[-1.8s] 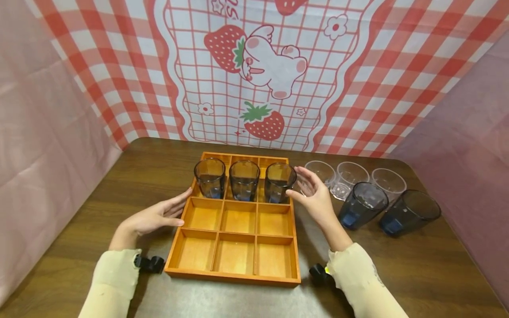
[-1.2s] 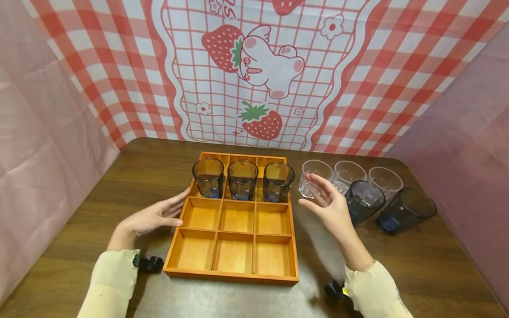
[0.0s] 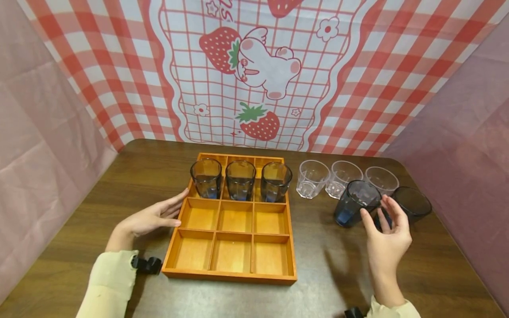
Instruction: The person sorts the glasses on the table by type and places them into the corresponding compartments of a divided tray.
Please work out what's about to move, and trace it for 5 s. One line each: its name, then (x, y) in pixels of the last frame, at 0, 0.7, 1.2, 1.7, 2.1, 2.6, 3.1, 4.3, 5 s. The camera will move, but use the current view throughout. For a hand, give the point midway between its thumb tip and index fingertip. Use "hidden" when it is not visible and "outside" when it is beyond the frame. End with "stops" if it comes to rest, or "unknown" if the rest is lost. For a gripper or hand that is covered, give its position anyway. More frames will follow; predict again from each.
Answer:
dark tinted glass: (356, 202) (356, 202) (356, 202) (356, 203) (353, 203) (334, 199) (295, 194) (211, 190) (202, 196)
right hand: (381, 202) (377, 200) (373, 199) (372, 198) (369, 198) (354, 194) (315, 188) (226, 179) (213, 184)

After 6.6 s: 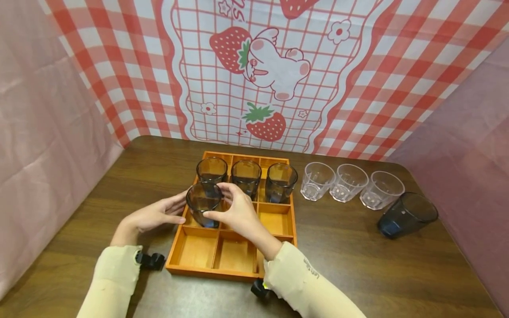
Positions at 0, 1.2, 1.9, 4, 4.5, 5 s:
right hand: (218, 197) (282, 176) (347, 167) (431, 213) unknown

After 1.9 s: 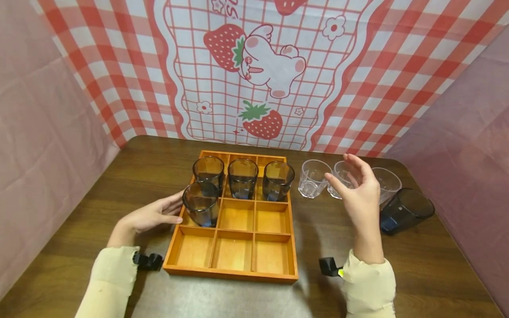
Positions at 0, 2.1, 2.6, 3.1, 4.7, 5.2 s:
dark tinted glass: (405, 210) (404, 211) hidden hidden (311, 200) (280, 198)
right hand: (344, 165) (428, 209) unknown

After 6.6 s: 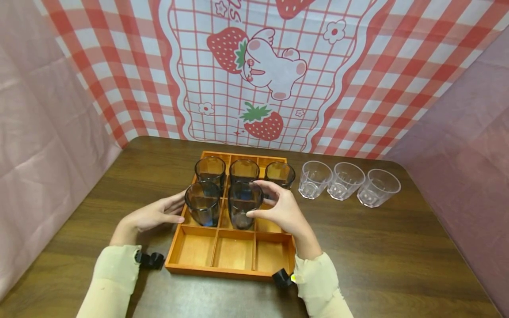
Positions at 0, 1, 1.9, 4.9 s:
clear faceted glass: (378, 187) (378, 187) (378, 187) (374, 199)
right hand: (257, 197) (254, 200) (320, 182) (391, 197)

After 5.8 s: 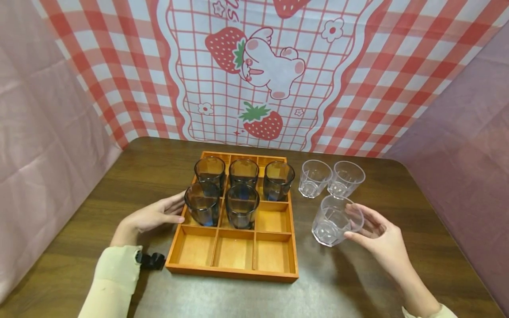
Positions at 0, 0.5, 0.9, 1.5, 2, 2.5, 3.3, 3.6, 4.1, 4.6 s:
clear faceted glass: (336, 220) (304, 228) (277, 230) (237, 233) (198, 234) (190, 237) (193, 239) stops
right hand: (354, 218) (322, 225) (295, 227) (254, 231) (215, 232) (205, 234) (207, 238) (207, 240) (207, 242) (211, 240)

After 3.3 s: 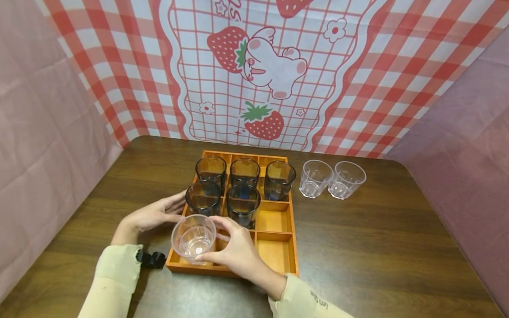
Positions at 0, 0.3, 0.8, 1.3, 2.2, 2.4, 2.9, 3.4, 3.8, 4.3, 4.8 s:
right hand: (208, 237) (208, 239) (208, 242) (212, 240) (230, 235) (233, 236) (256, 232) (286, 220) (311, 210) (344, 196) (366, 181)

